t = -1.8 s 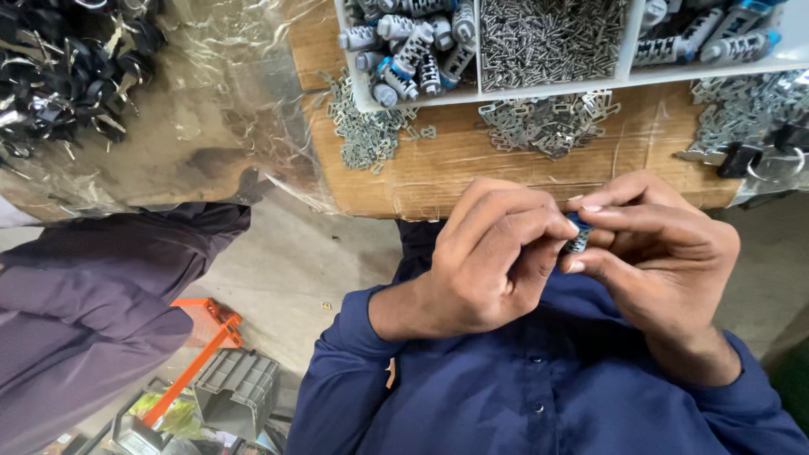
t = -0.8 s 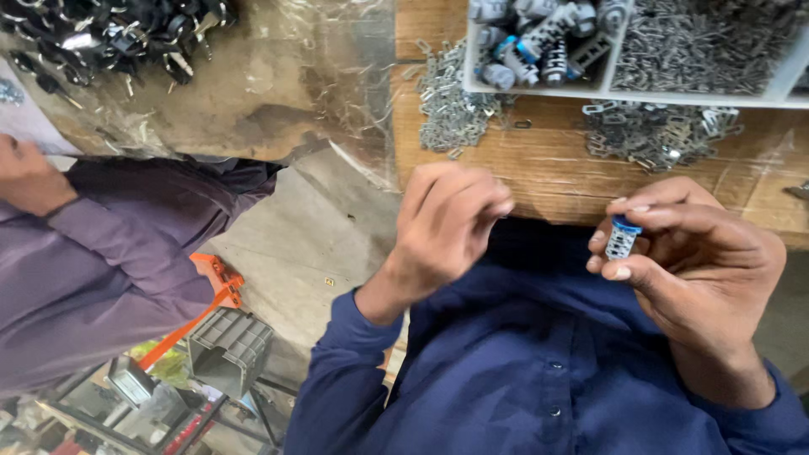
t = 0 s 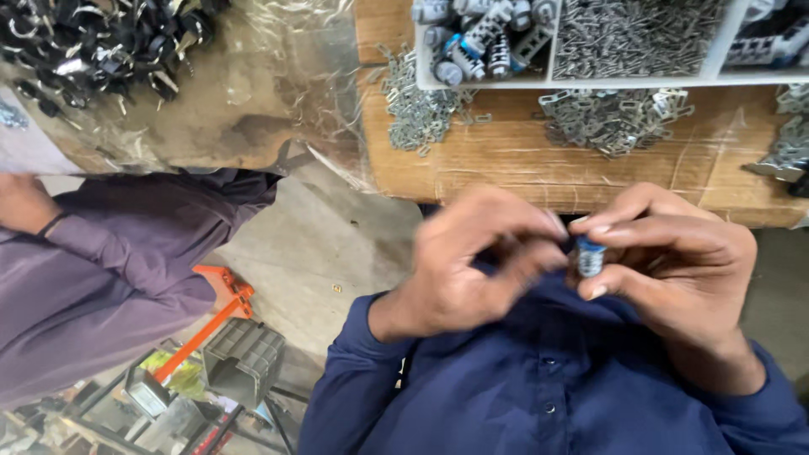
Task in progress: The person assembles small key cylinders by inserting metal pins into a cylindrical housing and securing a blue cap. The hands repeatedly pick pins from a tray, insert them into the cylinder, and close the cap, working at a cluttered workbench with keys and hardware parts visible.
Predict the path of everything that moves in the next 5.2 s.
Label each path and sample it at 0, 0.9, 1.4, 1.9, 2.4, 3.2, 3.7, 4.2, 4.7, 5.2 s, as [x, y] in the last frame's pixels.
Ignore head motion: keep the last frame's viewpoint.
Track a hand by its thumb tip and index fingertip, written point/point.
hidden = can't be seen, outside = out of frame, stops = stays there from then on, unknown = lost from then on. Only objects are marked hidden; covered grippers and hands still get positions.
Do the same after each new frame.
grey lock cylinder with blue cap: [590, 258] [582, 238] [650, 268] [643, 249] [626, 292] [714, 283] [677, 253] outside [618, 244] [563, 245]
black-headed keys on a ring: [794, 179] [794, 179] [794, 179] [794, 179] [794, 179] [794, 179] [794, 179] [794, 179] [533, 255] [449, 253]
small flat metal wafer: hidden hidden hidden hidden hidden [631, 155] [664, 171] stops
left hand: [561, 256]/[554, 225] [538, 276]/[578, 256] [556, 221]/[576, 197] [584, 240]/[612, 233] [612, 306]/[637, 272] [628, 211]/[655, 168] [649, 269]/[679, 261] [732, 210]/[794, 177] [619, 261]/[604, 231] [502, 247]/[475, 235]
right hand: [587, 272]/[598, 234] [580, 270]/[589, 227] [640, 282]/[662, 239] [634, 264]/[655, 224] [614, 305]/[626, 254] [692, 297]/[729, 255] [651, 267]/[676, 222] [802, 266]/[790, 252] [638, 231]/[644, 218] [596, 236]/[586, 228]

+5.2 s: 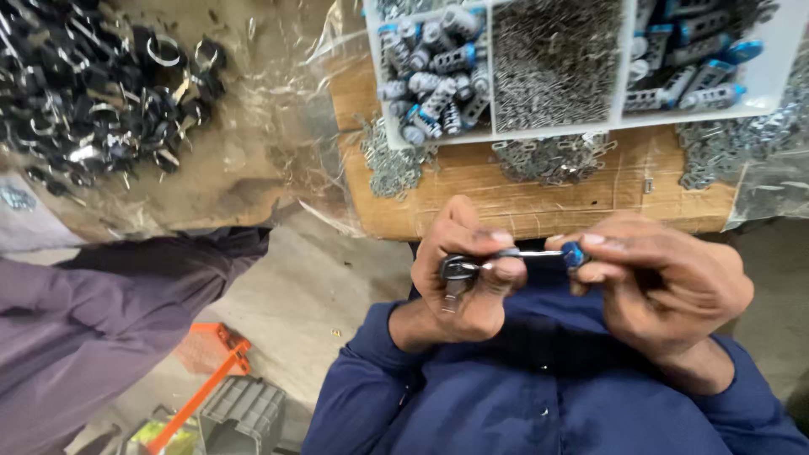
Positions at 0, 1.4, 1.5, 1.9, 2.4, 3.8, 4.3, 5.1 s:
grey lock cylinder with blue cap: [574, 255] outside [632, 3] [652, 20] [663, 20] [651, 44] [649, 42] [671, 23]
left hand: [519, 260]/[495, 249] [547, 57]/[566, 9] [542, 58]/[565, 10] [606, 32]/[592, 6] [590, 54]/[592, 20] [617, 40]/[613, 22] [606, 55]/[588, 57] [592, 54]/[586, 34]
right hand: [603, 245]/[593, 238] outside [632, 47]/outside [627, 64]/outside [647, 61]/outside [645, 79]/[683, 20] [641, 74]/[683, 14] [660, 69]/[698, 4]

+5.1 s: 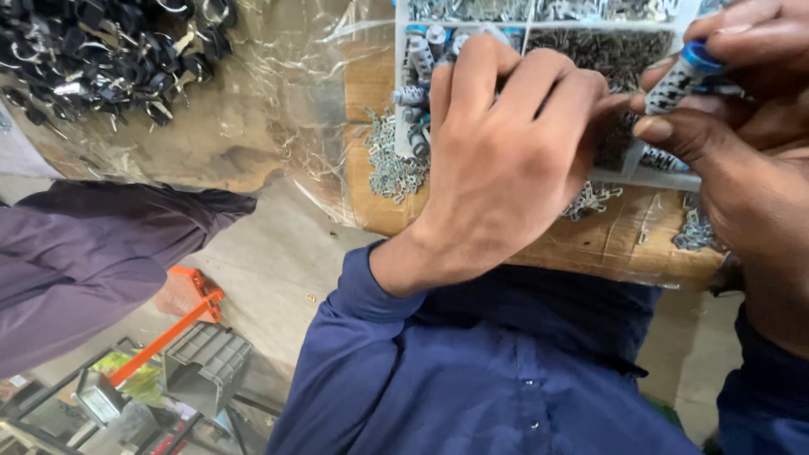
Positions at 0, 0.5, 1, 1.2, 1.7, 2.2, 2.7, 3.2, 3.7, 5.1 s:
grey lock cylinder with blue cap: [679, 80] [662, 101] [681, 75] [686, 57] [660, 82] [649, 100] [645, 100] [654, 93] [651, 93] [681, 71]
left hand: [592, 108]/[589, 90] [635, 113]/[630, 88] [610, 106]/[602, 74] [601, 95]/[586, 82] [623, 106]/[611, 97] [615, 124]/[593, 119] [602, 108]/[589, 91] [615, 102]/[603, 84] [631, 110]/[612, 86] [595, 99]/[604, 78]
right hand: [660, 122]/[708, 68] [651, 129]/[704, 80] [657, 105]/[704, 54] [664, 96]/[715, 29] [650, 122]/[704, 64] [632, 142]/[679, 99] [628, 138]/[685, 90] [641, 126]/[693, 72] [635, 129]/[686, 78] [655, 107]/[709, 51]

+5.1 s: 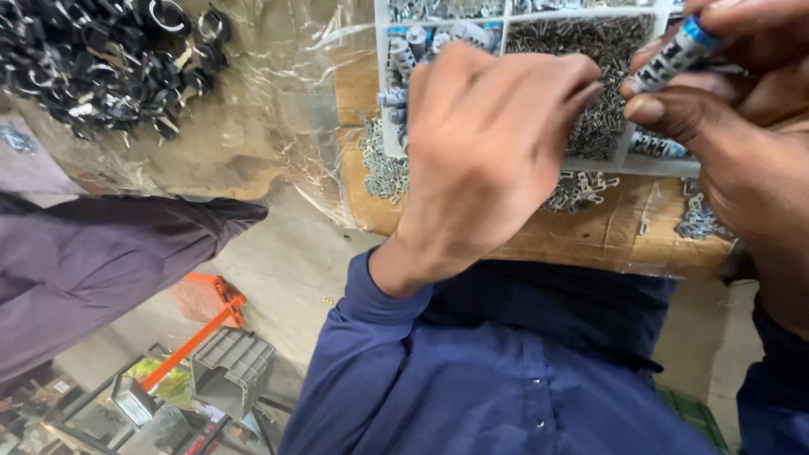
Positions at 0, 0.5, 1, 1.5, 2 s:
grey lock cylinder with blue cap: [673, 57] [656, 85] [655, 68] [621, 128] [626, 34]
left hand: [578, 91]/[582, 69] [614, 102]/[575, 87] [583, 83]/[577, 67] [589, 163]/[570, 127] [559, 84]/[547, 79]
right hand: [649, 95]/[700, 34] [621, 112]/[676, 79] [642, 104]/[705, 45] [626, 133]/[677, 101] [616, 85]/[666, 67]

